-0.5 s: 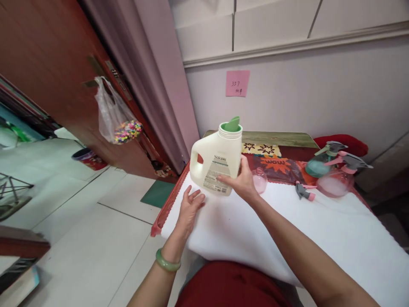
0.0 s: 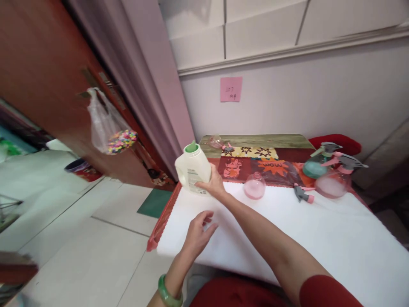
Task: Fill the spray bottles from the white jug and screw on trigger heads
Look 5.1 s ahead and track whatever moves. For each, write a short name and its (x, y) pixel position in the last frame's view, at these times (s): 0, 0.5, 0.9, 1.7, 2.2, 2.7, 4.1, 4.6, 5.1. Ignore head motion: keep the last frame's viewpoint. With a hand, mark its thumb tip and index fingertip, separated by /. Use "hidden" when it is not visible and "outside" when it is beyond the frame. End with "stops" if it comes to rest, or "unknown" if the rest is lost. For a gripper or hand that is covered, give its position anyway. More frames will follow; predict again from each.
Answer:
translucent pink spray bottle: (254, 186) (254, 186) (256, 182) (249, 179) (248, 178) (248, 180) (253, 181) stops
grey and pink trigger head: (302, 194) (302, 194) (302, 189) (339, 109) (312, 116) (281, 145) (275, 156) (279, 163) (278, 162)
left hand: (216, 223)/(215, 214) (248, 202)/(233, 181) (269, 197)/(246, 174) (248, 185)/(243, 174) (239, 178)/(247, 172) (239, 176)/(248, 172) (248, 185)/(250, 174) (261, 194)/(243, 171) (260, 193)/(242, 174)
right hand: (195, 183)/(206, 162) (292, 188)/(290, 182) (307, 195)/(305, 190) (329, 119)/(325, 121) (306, 124)/(301, 126) (271, 152)/(272, 149) (269, 163)/(267, 160) (261, 165)/(270, 167) (264, 164)/(265, 164)

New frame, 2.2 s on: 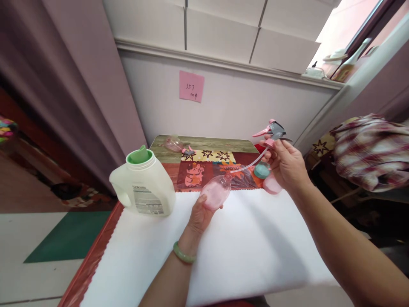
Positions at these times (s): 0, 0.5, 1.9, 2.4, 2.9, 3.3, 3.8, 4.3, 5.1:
translucent pink spray bottle: (216, 192) (216, 194) (221, 195) (220, 195) (218, 195) (221, 195) (224, 196) (221, 196) (224, 197)
grey and pink trigger head: (274, 132) (248, 157) (241, 166) (245, 173) (244, 172) (245, 172) (246, 170) (249, 174) (244, 172)
left hand: (207, 193)/(213, 184) (207, 192)/(215, 184) (218, 201)/(217, 186) (229, 207)/(210, 184) (229, 207)/(209, 187) (213, 196)/(212, 184) (219, 198)/(219, 190) (229, 211)/(204, 184) (232, 213)/(215, 191)
right hand: (273, 140)/(267, 141) (242, 165)/(241, 161) (238, 175)/(234, 171) (231, 178)/(237, 179) (233, 177)/(232, 175) (237, 178)/(233, 176) (238, 177)/(230, 174) (241, 179)/(231, 178) (239, 178)/(235, 179)

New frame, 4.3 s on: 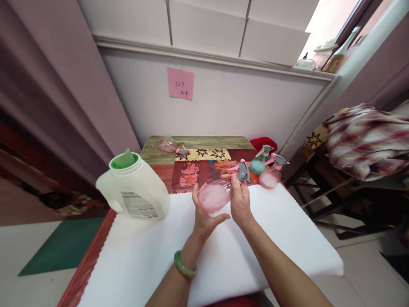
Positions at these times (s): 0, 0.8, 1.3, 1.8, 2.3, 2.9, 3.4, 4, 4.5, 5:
translucent pink spray bottle: (214, 196) (218, 197) (215, 200) (213, 198) (256, 196) (285, 194) stops
grey and pink trigger head: (242, 172) (237, 170) (235, 174) (229, 171) (277, 178) (295, 177) stops
left hand: (223, 211)/(198, 185) (226, 212)/(209, 192) (204, 195)/(216, 190) (202, 194)/(214, 189) (207, 191)/(213, 194) (225, 204)/(220, 202) (213, 165)/(206, 158) (186, 150)/(182, 151) (184, 153)/(180, 150) unknown
right hand: (234, 178)/(224, 177) (231, 176)/(228, 178) (227, 182)/(227, 188) (215, 194)/(222, 181) (251, 196)/(263, 189) (286, 196)/(304, 194) (240, 178)/(238, 180) (229, 180)/(227, 182) (230, 179)/(227, 182) (226, 182)/(225, 184)

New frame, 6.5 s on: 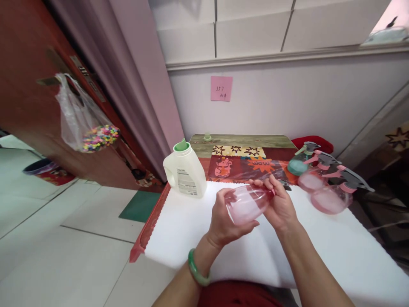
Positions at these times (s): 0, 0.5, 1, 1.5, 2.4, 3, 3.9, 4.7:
translucent pink spray bottle: (246, 205) (255, 200) (256, 212) (226, 183) (250, 181) (248, 177) stops
grey and pink trigger head: (281, 188) (294, 188) (297, 186) (304, 166) (292, 189) (288, 184) stops
left hand: (255, 221)/(237, 193) (265, 226)/(244, 186) (236, 195)/(259, 215) (223, 190)/(227, 186) (257, 194)/(243, 176) (247, 198)/(239, 181) (197, 203)/(193, 196) (198, 199)/(179, 190)
right hand: (271, 174)/(271, 191) (285, 175)/(279, 188) (290, 175)/(289, 193) (286, 171)/(293, 173) (290, 196)/(292, 192) (261, 199)/(265, 189) (333, 213)/(342, 213) (251, 199)/(255, 184)

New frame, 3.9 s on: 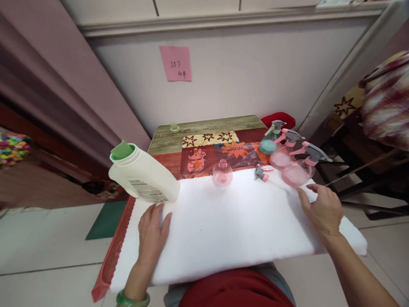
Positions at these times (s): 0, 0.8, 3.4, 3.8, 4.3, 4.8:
left hand: (167, 214)/(163, 206) (170, 206)/(144, 202) unknown
right hand: (299, 189)/(306, 187) (227, 192)/(230, 175) (300, 180)/(316, 172) (312, 192)/(322, 180) (251, 208)/(245, 199) (221, 224)/(215, 221)

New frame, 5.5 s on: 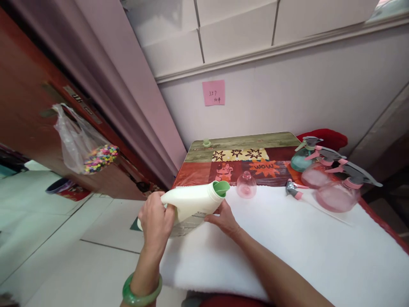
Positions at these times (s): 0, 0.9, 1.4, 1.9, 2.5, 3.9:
white jug with green spout: (187, 207) (189, 203) (188, 189) (187, 183) (189, 180) (189, 178)
left hand: (170, 199)/(168, 196) (179, 221)/(173, 207) (181, 205)/(172, 192) unknown
right hand: (203, 220)/(208, 197) (210, 210)/(207, 194) (222, 191)/(219, 184) (227, 185)/(226, 178) stops

